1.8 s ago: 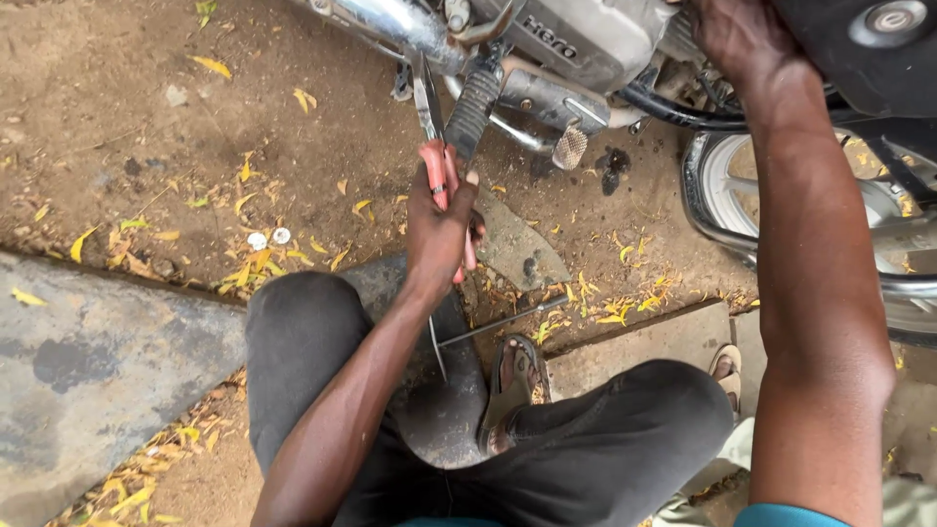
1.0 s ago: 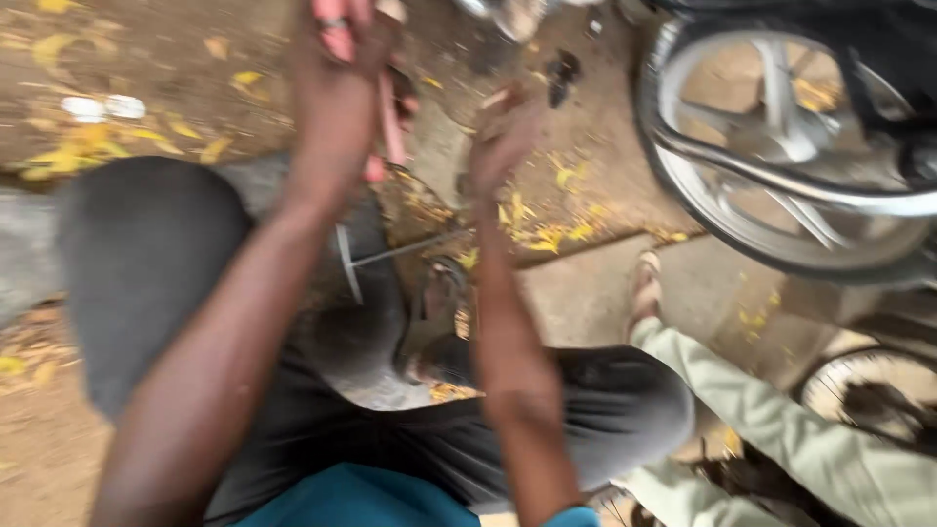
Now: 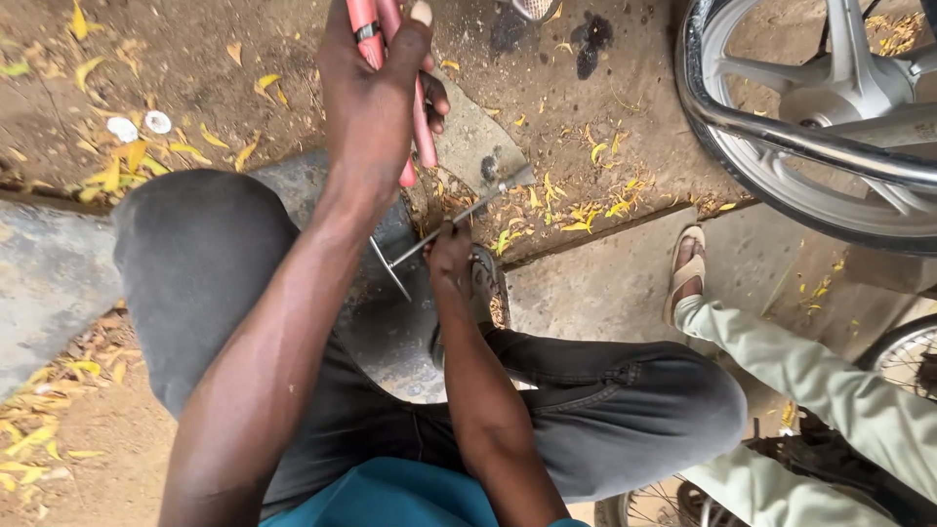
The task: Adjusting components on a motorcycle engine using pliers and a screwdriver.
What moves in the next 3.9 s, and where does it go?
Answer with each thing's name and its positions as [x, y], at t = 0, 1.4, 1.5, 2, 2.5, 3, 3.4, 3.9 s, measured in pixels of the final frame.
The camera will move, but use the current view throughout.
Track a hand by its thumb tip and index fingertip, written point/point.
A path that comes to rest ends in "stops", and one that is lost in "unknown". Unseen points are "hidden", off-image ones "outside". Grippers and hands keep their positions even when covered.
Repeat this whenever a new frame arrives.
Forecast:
red-handled pliers: [381, 37] [446, 22] [463, 29] [515, 49] [544, 79] [573, 127] [583, 156] [569, 222]
metal T-handle socket wrench: [454, 221] [559, 196] [568, 215] [569, 255] [600, 250] stops
left hand: [416, 20]/[405, 18] [481, 53]/[477, 14] [497, 68]/[495, 26] [546, 89]/[542, 57] [553, 126]/[544, 73] [547, 168]/[551, 96] [574, 202]/[595, 117] [571, 227]/[581, 181]
right hand: [447, 218]/[443, 221] [542, 222]/[547, 226] [555, 245]/[557, 247] [570, 273]/[576, 273] [576, 148]/[558, 132] [577, 137]/[560, 120] [582, 159]/[563, 142] [566, 217]/[577, 208]

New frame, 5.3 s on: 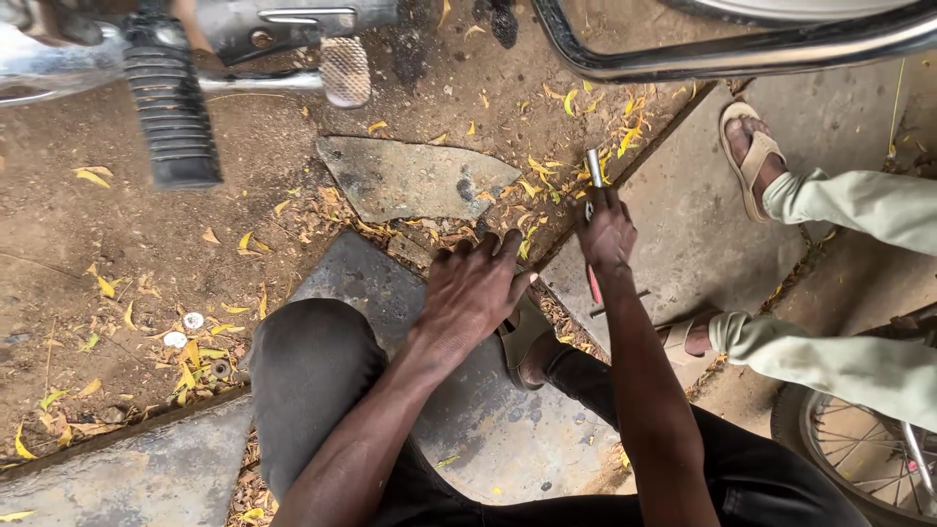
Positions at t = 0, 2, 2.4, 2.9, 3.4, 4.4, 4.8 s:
red-handled pliers: [593, 256] hidden hidden [534, 238] stops
black cloth: hidden hidden [163, 214] [43, 209] [277, 291] [381, 195] [365, 156]
right hand: [575, 202]/[590, 190] [444, 154]/[419, 119] [252, 54]/[272, 54] [272, 163]/[320, 181] [200, 217]/[188, 211] outside outside

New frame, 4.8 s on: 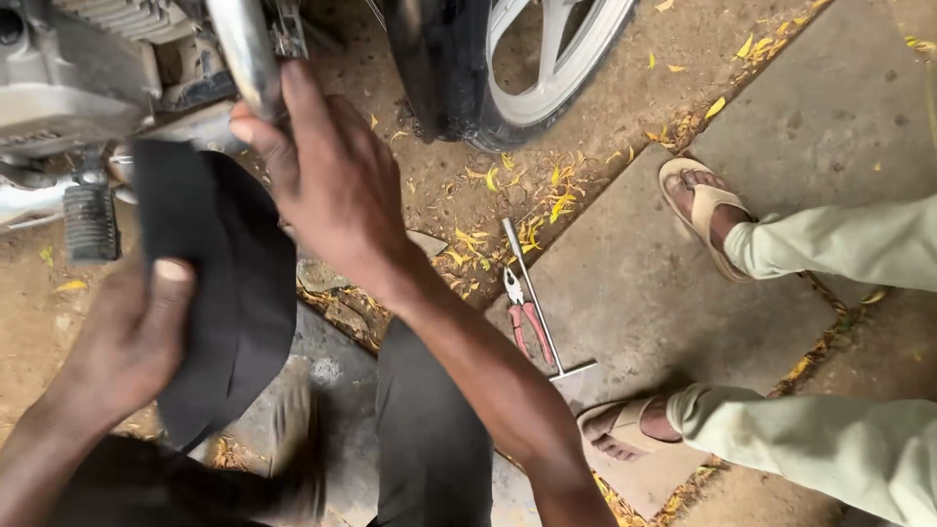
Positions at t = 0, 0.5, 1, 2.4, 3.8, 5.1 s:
black cloth: [220, 285] [361, 244] [456, 344] [339, 335] [333, 293] [326, 302]
left hand: [171, 247]/[195, 223] [340, 302]/[344, 277] [420, 404]/[455, 296] [272, 355]/[295, 352] [293, 304]/[299, 273] [264, 297]/[281, 275]
right hand: [242, 120]/[268, 92] [459, 232]/[455, 215] [428, 338]/[428, 306] [388, 353]/[385, 316] [331, 323]/[324, 285] [311, 313]/[319, 313]

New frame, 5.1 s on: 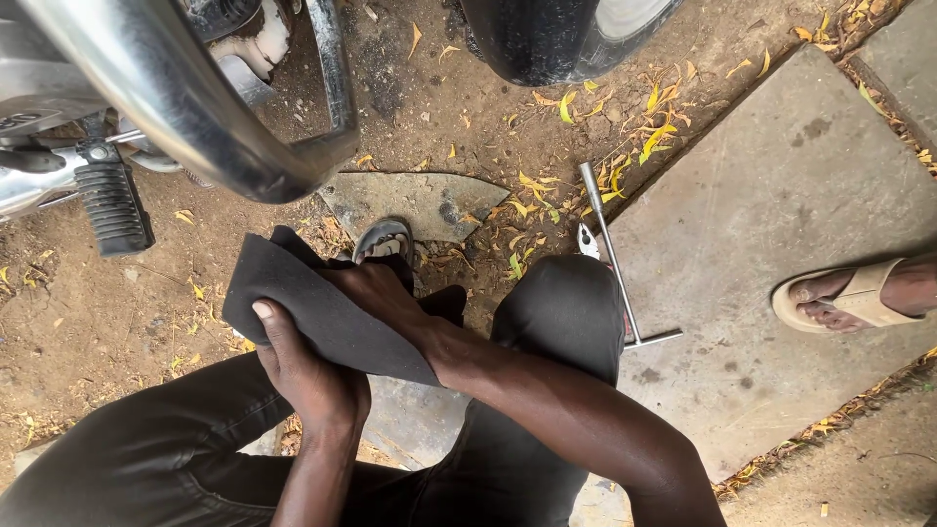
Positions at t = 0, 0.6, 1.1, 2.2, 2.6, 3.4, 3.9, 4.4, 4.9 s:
black cloth: [329, 310] [327, 309] [336, 318] [353, 304] [342, 300] [344, 299] [344, 304] [343, 300] [338, 299]
left hand: [259, 317]/[280, 283] [261, 314]/[283, 286] [277, 310]/[279, 284] [312, 304]/[267, 274] [303, 306]/[282, 274] [306, 306]/[266, 272] [303, 308]/[267, 271] [301, 312]/[277, 279] [293, 316]/[258, 277]
right hand: [314, 326]/[325, 320] [320, 325]/[334, 322] [306, 333]/[319, 329] [362, 316]/[339, 306] [347, 323]/[323, 317] [354, 314]/[333, 317] [352, 314]/[330, 312] [359, 327]/[342, 322] [345, 325]/[325, 317]

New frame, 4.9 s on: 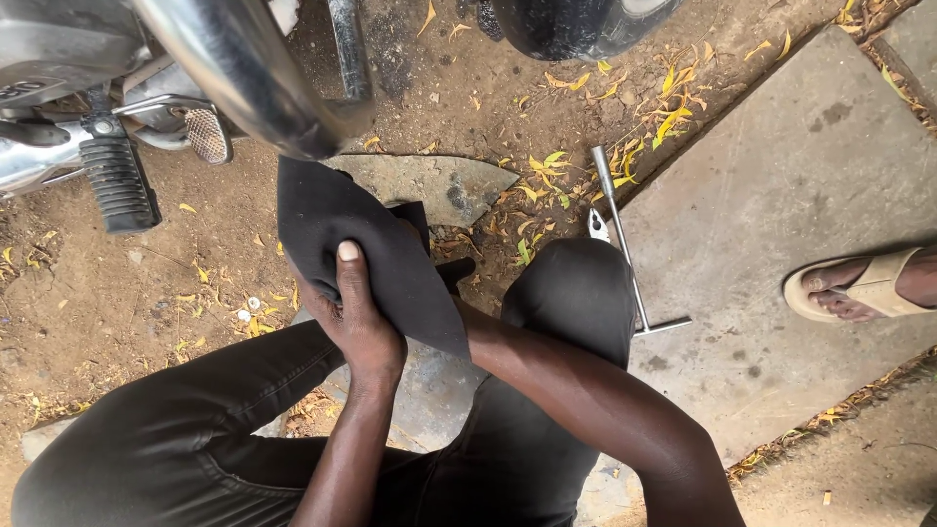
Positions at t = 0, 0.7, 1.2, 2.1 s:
left hand: [342, 251]/[308, 220] [342, 255]/[313, 226] [350, 249]/[311, 222] [354, 255]/[338, 228]
right hand: [376, 284]/[355, 279] [387, 270]/[352, 279] [389, 274]/[369, 256] [401, 279]/[386, 259]

